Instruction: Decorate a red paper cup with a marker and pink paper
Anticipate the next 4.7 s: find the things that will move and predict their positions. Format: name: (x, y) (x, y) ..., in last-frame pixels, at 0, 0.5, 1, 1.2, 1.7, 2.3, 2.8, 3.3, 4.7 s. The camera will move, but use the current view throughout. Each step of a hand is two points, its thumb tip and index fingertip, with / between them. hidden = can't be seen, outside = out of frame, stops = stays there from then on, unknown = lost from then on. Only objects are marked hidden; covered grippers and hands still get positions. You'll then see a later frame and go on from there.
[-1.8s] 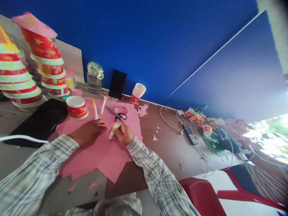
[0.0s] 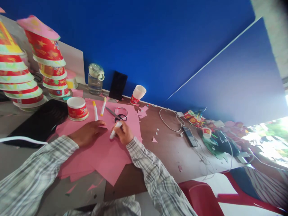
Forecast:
white glue stick: (115, 130) (116, 125) (113, 127) (114, 131) (117, 124) (109, 130) (110, 131) (114, 133) (133, 115)
pink paper circle: (106, 133) (107, 131) (105, 133) (105, 133) (106, 132) (103, 133) (103, 134) (105, 134) (102, 126)
left hand: (103, 132)/(108, 131) (103, 131)/(109, 131) (104, 132)/(108, 131) (105, 132)/(108, 132) (103, 132)/(108, 132) (104, 132)/(108, 133) (104, 132)/(108, 132) (103, 132)/(108, 130) (103, 132)/(105, 124)
right hand: (114, 126)/(114, 128) (115, 125)/(115, 126) (111, 126)/(112, 126) (111, 128)/(112, 130) (114, 123)/(114, 125) (105, 132)/(108, 132) (108, 130)/(110, 131) (113, 127)/(114, 128) (132, 117)/(134, 115)

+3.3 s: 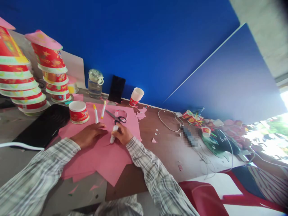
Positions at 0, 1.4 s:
white glue stick: (114, 134) (132, 117)
pink paper circle: (106, 136) (103, 128)
left hand: (104, 134)/(108, 132) (103, 133)/(105, 126)
right hand: (113, 129)/(114, 130) (131, 119)/(133, 117)

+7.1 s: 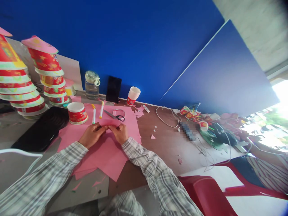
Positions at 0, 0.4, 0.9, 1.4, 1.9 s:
right hand: (110, 125)/(108, 125) (111, 125)/(111, 132) (110, 125)/(110, 131) (110, 125)/(108, 125) (110, 126)/(108, 130)

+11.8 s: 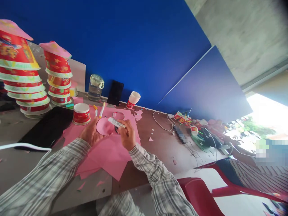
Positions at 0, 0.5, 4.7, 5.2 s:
white glue stick: (116, 123) (108, 128) (110, 129) (110, 130)
right hand: (120, 126)/(117, 121) (110, 132)/(109, 124) (111, 128)/(110, 123) (110, 129)/(110, 122)

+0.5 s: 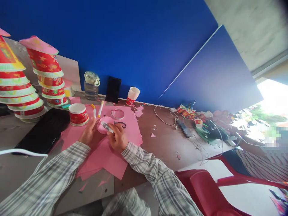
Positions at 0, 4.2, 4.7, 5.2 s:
white glue stick: (107, 127) (110, 128) (109, 129) (123, 117)
right hand: (109, 132)/(108, 124) (109, 128)/(108, 122) (109, 128)/(108, 122) (122, 119)/(123, 113)

